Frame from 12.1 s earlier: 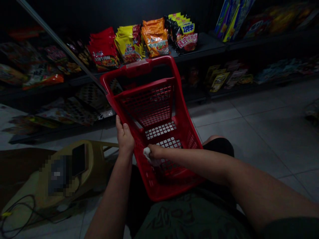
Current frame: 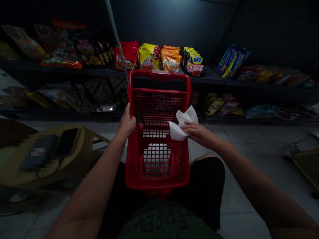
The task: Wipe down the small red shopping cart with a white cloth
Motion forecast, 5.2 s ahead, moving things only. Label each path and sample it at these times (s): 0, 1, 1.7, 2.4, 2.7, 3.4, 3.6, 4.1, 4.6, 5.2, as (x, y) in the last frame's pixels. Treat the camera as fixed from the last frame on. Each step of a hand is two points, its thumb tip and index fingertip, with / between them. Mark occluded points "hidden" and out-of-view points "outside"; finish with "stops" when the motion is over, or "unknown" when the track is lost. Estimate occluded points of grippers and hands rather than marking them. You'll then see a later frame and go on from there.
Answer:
small red shopping cart: (158, 131) (153, 134) (165, 125) (172, 116) (171, 117) (175, 117) (175, 117) (174, 118) (170, 119) (170, 117)
white cloth: (183, 124) (176, 146) (162, 143) (162, 131) (194, 113) (162, 132) (192, 117) (158, 134) (186, 120) (162, 130)
left hand: (134, 117)/(130, 102) (134, 113)/(129, 100) (134, 126)/(131, 116) (138, 116)/(139, 112) (139, 116)/(141, 112) (135, 117)/(141, 112) stops
right hand: (187, 139)/(180, 139) (184, 155)/(174, 153) (164, 154)/(156, 149) (164, 138)/(159, 133) (186, 123)/(183, 119) (163, 139)/(161, 136) (186, 125)/(185, 123) (157, 140)/(158, 140) (186, 126)/(185, 124) (164, 136)/(161, 132)

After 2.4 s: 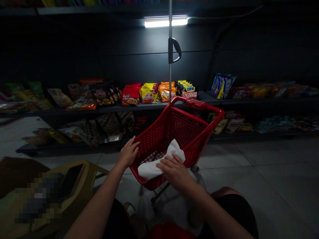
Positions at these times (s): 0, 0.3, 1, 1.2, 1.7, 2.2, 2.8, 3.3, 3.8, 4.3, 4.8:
white cloth: (160, 163) (192, 139) (161, 164) (191, 144) (158, 167) (186, 148) (162, 161) (194, 139) (157, 162) (189, 139) (149, 168)
right hand: (163, 171)/(158, 165) (185, 151)/(182, 147) (163, 172)/(161, 168) (186, 153)/(185, 151) (156, 174)/(158, 173) (187, 154)/(185, 153) (164, 168)/(160, 164) (190, 149)/(188, 144) (152, 174)/(150, 169) (185, 151)/(182, 146) (144, 179)/(144, 178)

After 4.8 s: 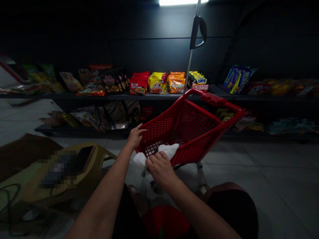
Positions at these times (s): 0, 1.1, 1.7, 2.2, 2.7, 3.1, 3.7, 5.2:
small red shopping cart: (184, 131) (180, 130) (179, 132) (178, 132) (178, 133) (181, 130) (181, 129) (178, 132)
white cloth: (156, 155) (187, 145) (197, 140) (205, 132) (215, 125) (186, 147) (167, 166) (212, 162)
left hand: (141, 134)/(147, 130) (155, 144)/(157, 142) (155, 145)/(160, 144) (156, 145)/(160, 144) (157, 146)/(161, 144) (157, 146)/(161, 144) (156, 145)/(160, 143) (155, 145)/(158, 142)
right hand: (151, 164)/(151, 163) (185, 155)/(186, 146) (194, 146)/(197, 138) (203, 138)/(208, 132) (213, 131)/(220, 125) (185, 154)/(186, 145) (170, 166)/(165, 165) (210, 154)/(213, 151)

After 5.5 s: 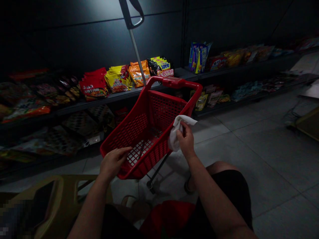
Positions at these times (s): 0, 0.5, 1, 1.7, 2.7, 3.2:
white cloth: (179, 130) (186, 138) (176, 131) (163, 141) (136, 171) (136, 175)
right hand: (178, 130)/(181, 122) (185, 135)/(187, 132) (168, 142)/(170, 131) (160, 151)/(158, 146) (135, 176)/(135, 169) (136, 181)/(132, 177)

